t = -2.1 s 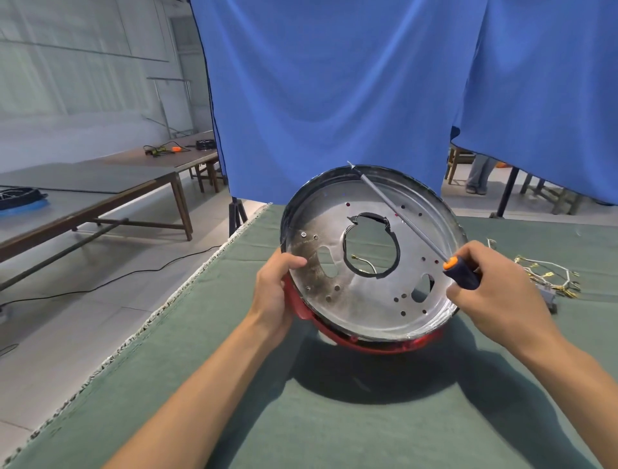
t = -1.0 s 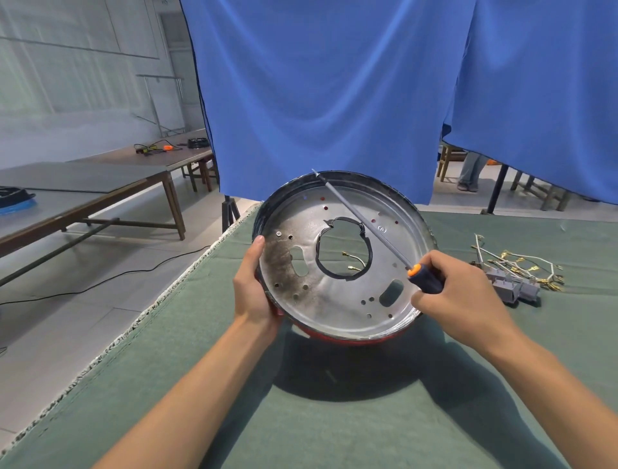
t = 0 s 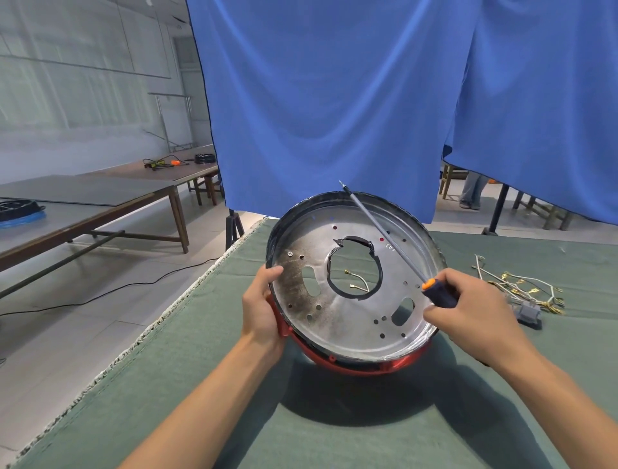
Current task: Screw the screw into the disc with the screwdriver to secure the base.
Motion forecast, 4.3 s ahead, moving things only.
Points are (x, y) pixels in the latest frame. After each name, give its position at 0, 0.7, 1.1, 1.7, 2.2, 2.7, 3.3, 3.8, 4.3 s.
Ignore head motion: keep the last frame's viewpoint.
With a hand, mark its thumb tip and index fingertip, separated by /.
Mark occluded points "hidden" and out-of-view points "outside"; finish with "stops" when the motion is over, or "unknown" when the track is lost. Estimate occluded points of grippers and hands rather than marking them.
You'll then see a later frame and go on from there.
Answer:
round perforated metal disc: (354, 275) (368, 276) (380, 273) (370, 265) (353, 272) (377, 266) (372, 286) (367, 288) (373, 279)
red plastic ring base: (351, 367) (361, 337) (373, 331) (358, 315) (347, 343) (357, 350) (369, 357) (370, 352) (376, 353)
black and orange screwdriver: (436, 291) (454, 285) (468, 285) (451, 285) (413, 302) (443, 283) (451, 293) (437, 295) (438, 303)
small screw: (341, 183) (384, 170) (405, 174) (387, 170) (313, 206) (353, 180) (364, 201) (351, 199) (339, 218)
left hand: (283, 270)/(299, 284) (299, 261)/(311, 257) (315, 254)/(325, 251) (314, 244)/(337, 247) (303, 257)/(302, 261) (309, 308)/(301, 269) (317, 279)/(311, 294) (322, 315)/(315, 300) (320, 311)/(309, 280)
right hand: (425, 312)/(425, 300) (440, 302)/(441, 297) (452, 303)/(455, 296) (433, 305)/(435, 294) (401, 317)/(404, 312) (428, 291)/(446, 296) (438, 301)/(446, 304) (431, 312)/(436, 311) (435, 326)/(435, 321)

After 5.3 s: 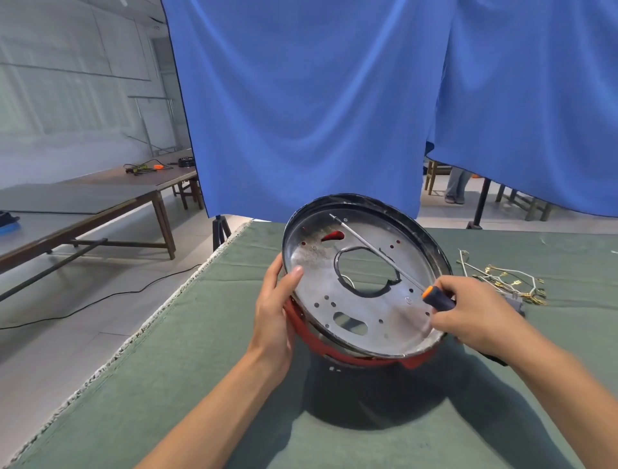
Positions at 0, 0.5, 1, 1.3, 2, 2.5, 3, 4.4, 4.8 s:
round perforated metal disc: (367, 275) (371, 273) (368, 276) (368, 277) (360, 281) (353, 288) (350, 297) (358, 292) (354, 291)
red plastic ring base: (352, 357) (342, 358) (341, 362) (336, 364) (353, 368) (354, 375) (353, 372) (366, 380) (369, 379)
black and orange screwdriver: (436, 297) (442, 293) (445, 291) (449, 285) (444, 284) (437, 288) (429, 294) (442, 287) (437, 293)
small screw: (330, 215) (333, 215) (326, 212) (329, 207) (331, 196) (324, 201) (316, 216) (353, 194) (334, 216)
left hand: (309, 275)/(304, 252) (303, 306)/(294, 249) (297, 301)/(287, 254) (294, 308)/(282, 256) (286, 300)/(298, 262) (272, 300)/(283, 279) (278, 308)/(286, 297) (285, 293)/(281, 268) (300, 292)/(300, 273)
right hand: (438, 319)/(433, 310) (446, 314)/(442, 306) (441, 308)/(437, 301) (443, 301)/(444, 293) (436, 301)/(436, 296) (426, 306)/(428, 300) (409, 309)/(421, 307) (440, 306)/(429, 294) (438, 316)/(429, 309)

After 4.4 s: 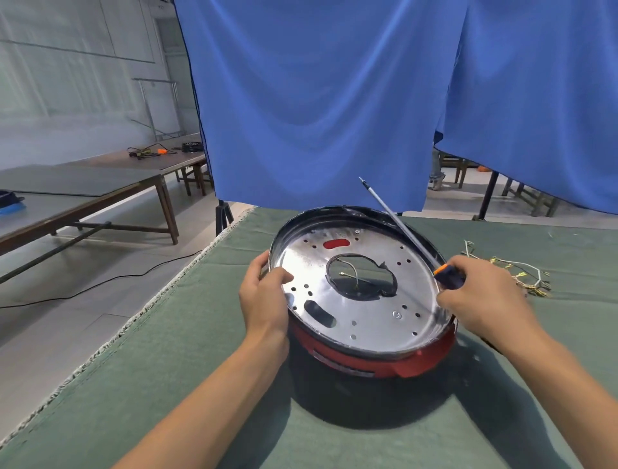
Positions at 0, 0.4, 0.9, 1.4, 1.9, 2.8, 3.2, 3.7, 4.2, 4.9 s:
round perforated metal disc: (361, 278) (358, 277) (357, 290) (356, 291) (356, 291) (354, 286) (352, 287) (356, 290) stops
black and orange screwdriver: (447, 276) (442, 282) (441, 276) (417, 296) (426, 286) (414, 245) (371, 195) (386, 158) (389, 154) (397, 154)
small screw: (360, 179) (340, 201) (329, 197) (276, 227) hidden hidden hidden hidden hidden hidden
left hand: (288, 277)/(284, 252) (303, 276)/(304, 257) (280, 261)/(268, 238) (285, 227)/(308, 239) (249, 265)/(254, 271) (282, 280)/(280, 251) (270, 287)/(286, 278) (272, 288)/(289, 281) stops
right hand: (444, 295)/(433, 282) (441, 304)/(432, 297) (409, 287)/(436, 290) (389, 313)/(412, 307) (390, 301)/(405, 293) (416, 234)/(385, 230) (342, 197)/(378, 213) (372, 149)/(383, 175) (376, 150)/(381, 175) (384, 149)/(387, 173)

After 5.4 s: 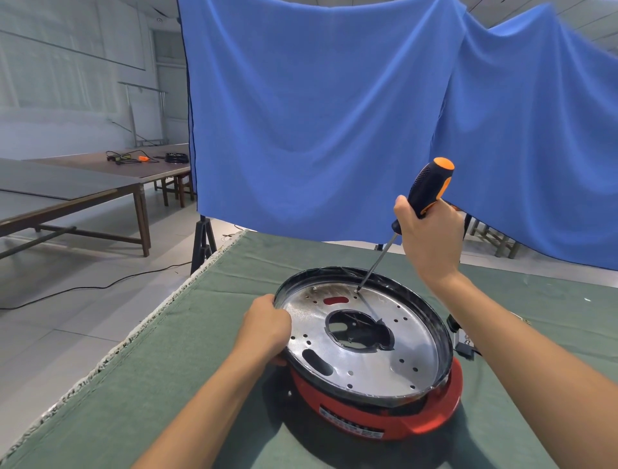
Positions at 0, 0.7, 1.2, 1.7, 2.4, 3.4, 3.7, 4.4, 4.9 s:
black and orange screwdriver: (416, 204) (409, 203) (403, 199) (404, 199) (396, 187) (383, 189) (383, 190) (385, 194) (386, 198)
left hand: (274, 323)/(291, 319) (341, 282)/(357, 284) (365, 278)/(362, 284) (359, 279)/(362, 280) (348, 276)/(364, 281) (362, 269)/(360, 283) (367, 269)/(362, 276) (361, 274)/(362, 283) (367, 277)/(359, 282)
right hand: (403, 197)/(402, 221) (397, 197)/(400, 221) (390, 193)/(398, 214) (392, 192)/(398, 214) (384, 185)/(397, 202) (368, 150)/(398, 165) (376, 159)/(383, 163) (360, 164)/(397, 166) (384, 162)/(394, 168)

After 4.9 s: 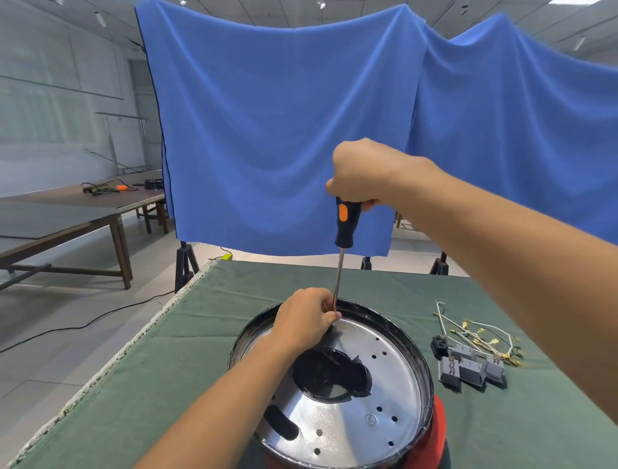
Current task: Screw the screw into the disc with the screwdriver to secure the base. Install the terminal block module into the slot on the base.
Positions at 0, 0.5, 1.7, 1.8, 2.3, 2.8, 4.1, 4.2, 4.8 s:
round perforated metal disc: (332, 380) (332, 380) (332, 380) (332, 380) (332, 380) (321, 377) (320, 342) (324, 350) (385, 324)
black and orange screwdriver: (346, 224) (339, 225) (347, 224) (351, 227) (404, 222) (427, 356) (481, 445) (487, 458) (487, 458)
left hand: (339, 307)/(332, 313) (333, 312)/(333, 312) (314, 318)/(329, 321) (322, 319)/(329, 324) (324, 301)/(321, 307) (209, 345)/(205, 365) (228, 380)/(228, 377) (231, 373)/(227, 371) (257, 318)/(262, 343)
right hand: (340, 186)/(350, 192) (322, 205)/(334, 201) (338, 190)/(342, 189) (331, 188)/(349, 192) (411, 181)/(419, 183) (431, 352)/(414, 340) (449, 352)/(451, 380) (453, 319)/(434, 350) (472, 347)/(454, 318)

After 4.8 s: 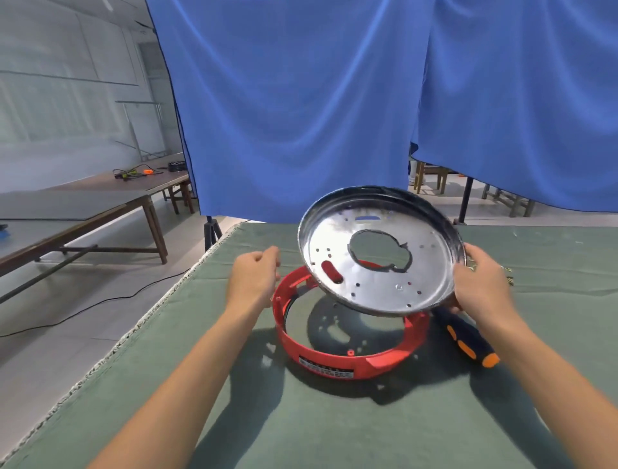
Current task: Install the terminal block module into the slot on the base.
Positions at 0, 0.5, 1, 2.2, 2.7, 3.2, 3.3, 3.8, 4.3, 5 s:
round perforated metal disc: (380, 251) (409, 246) (410, 227) (351, 314) (336, 311) (339, 313) (343, 316) (352, 308) (335, 304) (331, 308)
red plastic ring base: (351, 361) (352, 315) (342, 307) (337, 387) stops
left hand: (274, 251)/(280, 270) (279, 287)/(278, 286) (280, 260)/(284, 275) (266, 260)/(282, 285) (255, 306)/(277, 277) (268, 300)/(275, 293) (269, 300)/(275, 298) (273, 301)/(282, 283) (266, 300)/(258, 292) (263, 288)/(262, 286)
right hand: (455, 266)/(442, 245) (471, 297)/(457, 287) (466, 278)/(445, 265) (422, 289)/(399, 286) (406, 283)/(396, 292) (390, 284)/(383, 268) (382, 294)/(387, 272) (406, 285)/(396, 278) (317, 310)/(319, 314) (305, 385)/(290, 365)

